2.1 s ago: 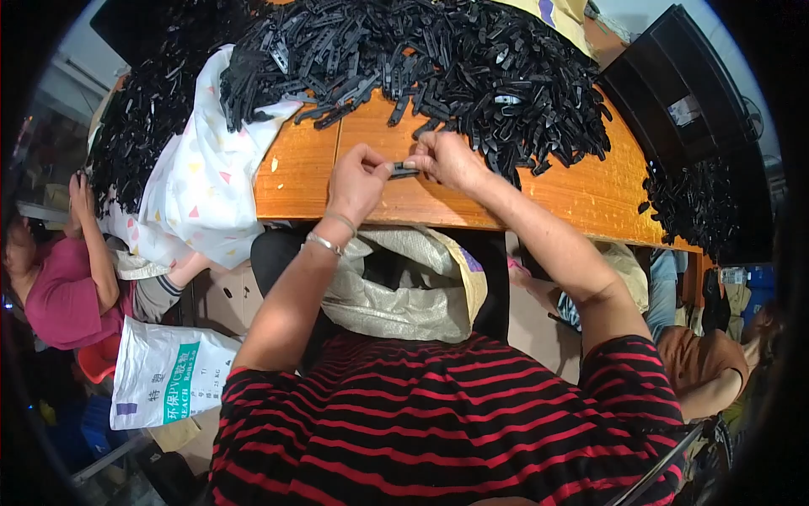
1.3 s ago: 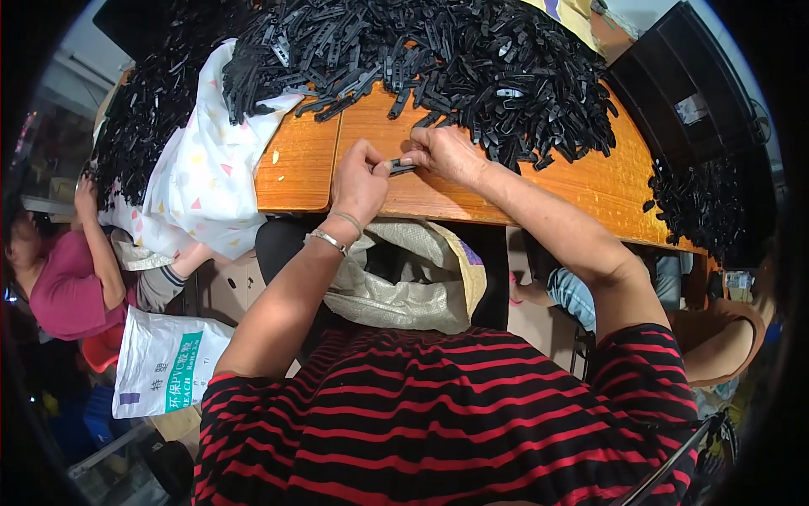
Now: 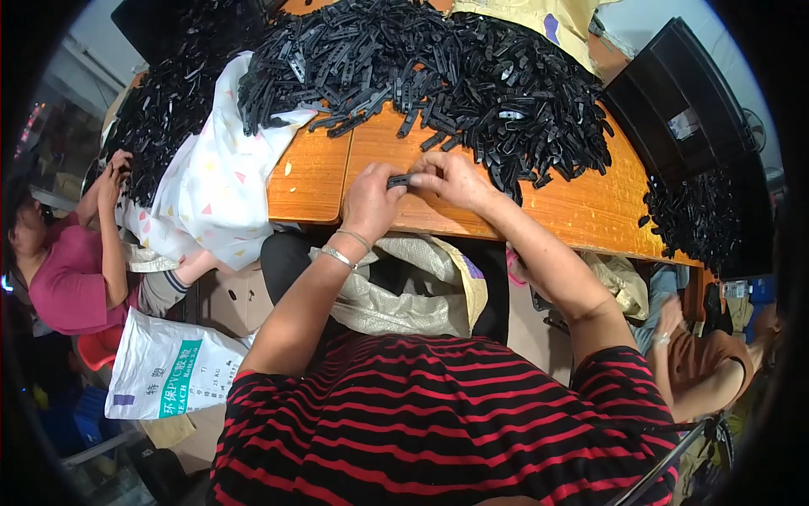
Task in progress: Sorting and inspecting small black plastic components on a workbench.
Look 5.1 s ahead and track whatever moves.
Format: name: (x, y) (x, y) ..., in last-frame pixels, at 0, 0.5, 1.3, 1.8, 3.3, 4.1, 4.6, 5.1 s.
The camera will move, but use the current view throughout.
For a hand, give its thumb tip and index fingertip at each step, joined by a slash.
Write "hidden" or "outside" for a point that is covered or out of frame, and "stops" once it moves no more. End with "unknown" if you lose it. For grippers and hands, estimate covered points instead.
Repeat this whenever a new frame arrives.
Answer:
black plastic clip half: (398, 181) (399, 183) (386, 175) (378, 209) hidden hidden hidden hidden
black plastic clip half: hidden (410, 179) (405, 181) (382, 210) hidden hidden hidden hidden
black plastic clip half: hidden hidden hidden hidden (386, 164) (375, 170) (383, 178) (377, 179)
black plastic clip half: hidden hidden hidden hidden (398, 160) (389, 174) (393, 180) (396, 181)
left hand: (400, 187)/(397, 173) (399, 190)/(401, 179) (403, 189)/(394, 159) (392, 216)/(390, 201) (393, 183)/(389, 168) (391, 183)/(387, 158) (398, 185)/(391, 170) (385, 188)/(386, 180)
right hand: (416, 181)/(420, 171) (411, 181)/(416, 178) (412, 187)/(411, 169) (390, 228)/(405, 209) (402, 171)/(403, 160) (401, 182)/(400, 167) (394, 195)/(400, 168) (406, 186)/(412, 174)

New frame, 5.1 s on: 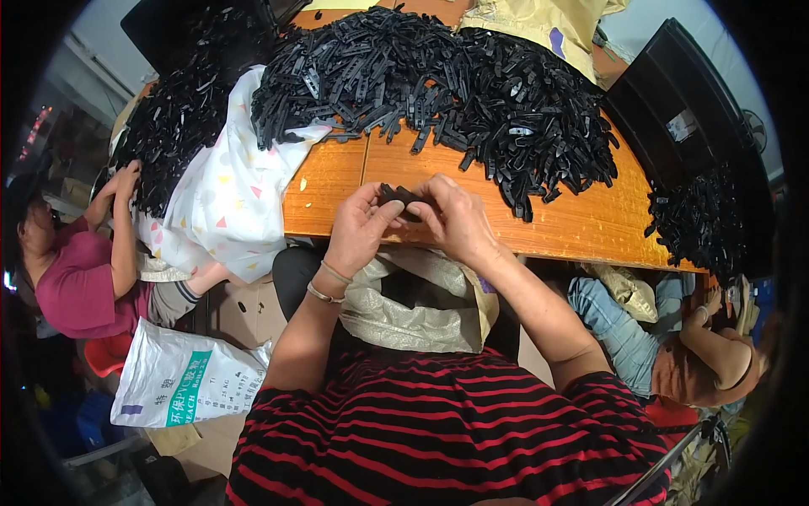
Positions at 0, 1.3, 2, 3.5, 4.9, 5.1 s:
black plastic clip half: (389, 195) (398, 207) (395, 205) (402, 327) stops
black plastic clip half: (408, 197) (402, 209) (408, 212) (415, 316) stops
left hand: (398, 204)/(399, 196) (409, 213)/(410, 200) (396, 205)/(399, 191) (416, 153)/(405, 143) (402, 197)/(401, 178) (403, 209)/(402, 184)
right hand: (419, 201)/(425, 190) (402, 226)/(410, 207) (402, 223)/(408, 196) (472, 162)/(467, 156) (427, 198)/(428, 185) (419, 213)/(420, 198)

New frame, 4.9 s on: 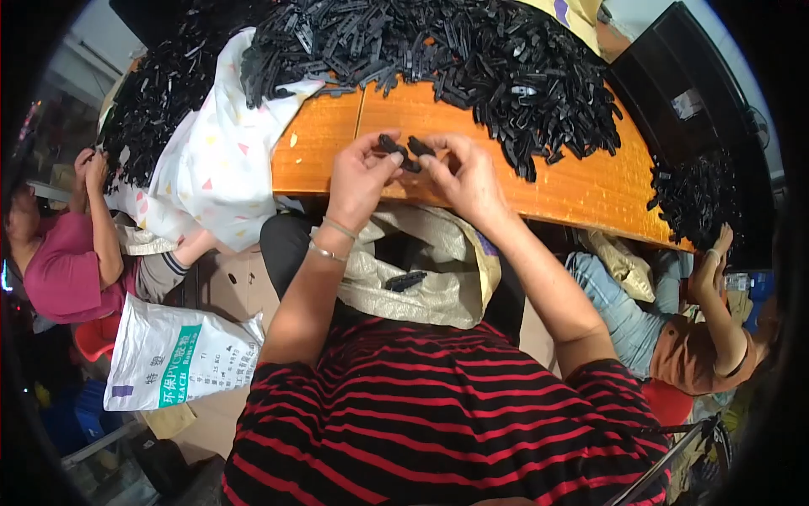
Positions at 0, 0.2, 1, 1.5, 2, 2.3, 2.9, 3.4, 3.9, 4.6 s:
woven beige sack: (415, 268) (415, 268) (415, 268) (404, 267) (402, 264) (398, 266) (399, 268) (402, 266) (387, 262) (395, 256)
black plastic clip half: (394, 151) (394, 153) (396, 180) hidden hidden hidden hidden hidden hidden hidden
black plastic clip half: (421, 148) (413, 155) (405, 180) hidden hidden hidden hidden hidden hidden hidden
left hand: (398, 150)/(398, 131) (400, 162)/(399, 137) (408, 194)/(407, 175) (375, 281)/(384, 255) (365, 288)/(365, 278) (365, 285)/(365, 284) (360, 299)/(358, 300) (359, 249)/(352, 219) (312, 229)/(315, 222) (319, 246)/(325, 225)
right hand: (426, 152)/(427, 139) (417, 168)/(419, 152) (406, 196)/(417, 176) (403, 284)/(399, 261) (408, 295)/(401, 285) (404, 294)/(400, 280) (409, 243)/(422, 228) (418, 244)/(433, 244) (418, 245)/(431, 236) (429, 233)/(443, 219)

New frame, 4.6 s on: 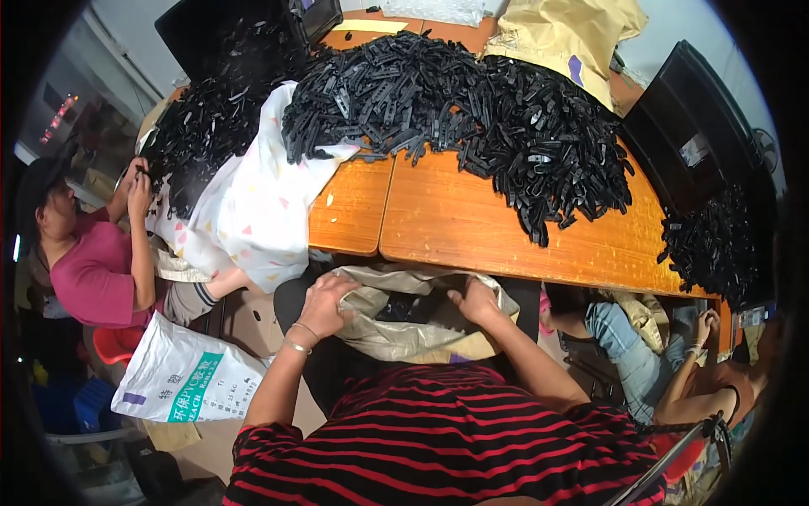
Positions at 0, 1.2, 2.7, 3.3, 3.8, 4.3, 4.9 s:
black plastic clip half: hidden hidden hidden (439, 199) (430, 201) (426, 210) hidden
left hand: (345, 300)/(352, 282) (389, 126)/(374, 106) (418, 204)/(417, 198) (426, 211)/(428, 197) (418, 206)/(418, 190) (427, 218)/(420, 196) (415, 279)/(415, 274)
right hand: (447, 293)/(461, 279) (471, 177)/(470, 166) (465, 207)/(454, 201) (442, 206)/(440, 189) (434, 208)/(432, 193) (429, 216)/(433, 195) (419, 294)/(428, 270)

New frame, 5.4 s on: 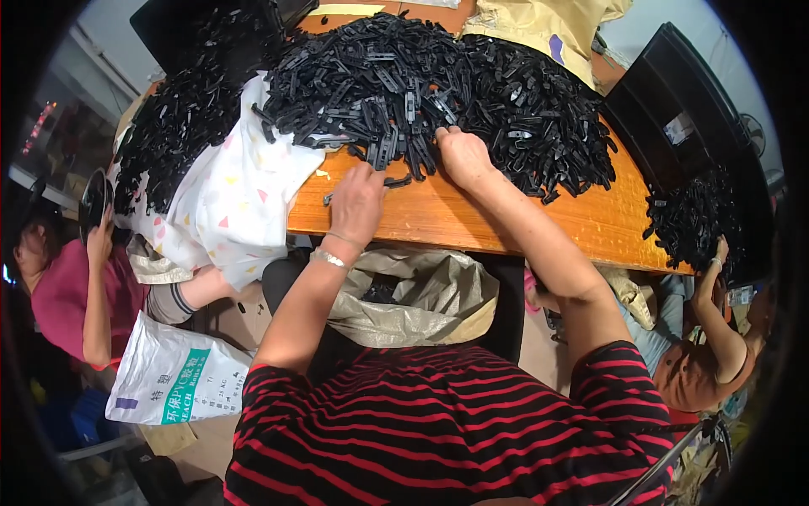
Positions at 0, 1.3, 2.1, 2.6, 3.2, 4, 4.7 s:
black plastic clip half: (396, 182) (397, 202) (395, 206) hidden hidden hidden hidden
black plastic clip half: hidden (413, 182) (403, 206) hidden hidden hidden hidden
gray-black plastic clip half: (327, 199) (327, 199) (327, 199) (327, 199) (348, 186) (382, 190) (395, 202)
black plastic clip half: hidden hidden hidden hidden hidden (412, 193) (398, 205)
left hand: (383, 189)/(384, 175) (396, 205)/(395, 186) (404, 211)/(398, 192) (398, 235)/(396, 219) (346, 194)/(341, 184) (391, 197)/(387, 175) (401, 213)/(396, 191)
right hand: (449, 147)/(447, 141) (416, 198)/(421, 186) (408, 217)/(411, 193) (398, 250)/(410, 233) (459, 149)/(455, 146) (412, 201)/(416, 186) (404, 214)/(409, 193)

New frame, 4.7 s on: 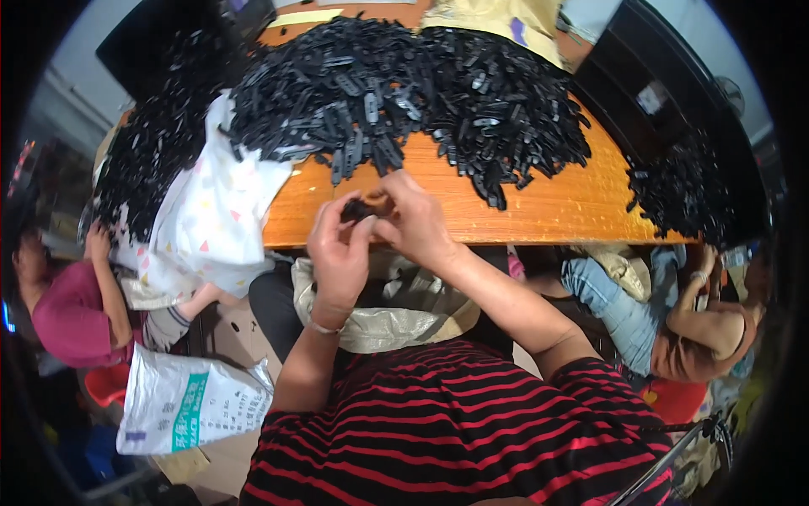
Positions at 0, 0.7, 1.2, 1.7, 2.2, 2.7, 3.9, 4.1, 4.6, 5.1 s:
black plastic clip half: hidden hidden (337, 163) (337, 186) (347, 199) (350, 196) (355, 208) (352, 223) hidden hidden
black plastic clip half: hidden hidden (408, 184) (406, 180) (397, 199) (377, 192) (375, 207) (367, 222) hidden hidden
left hand: (371, 218)/(362, 196) (359, 266)/(358, 258) (338, 172)/(331, 156) (335, 194)/(331, 184) (345, 205)/(342, 197) (361, 202)/(354, 181) (364, 214)/(357, 194) (363, 228)/(361, 212) (357, 181)/(346, 170) (346, 169)/(330, 154)
right hand: (374, 218)/(376, 196) (488, 210)/(500, 179) (423, 185)/(432, 160) (403, 191)/(412, 179) (403, 203)/(410, 188) (383, 196)/(380, 181) (372, 218)/(377, 195) (363, 236)/(378, 216) (413, 198)/(427, 181) (436, 195)/(434, 184)

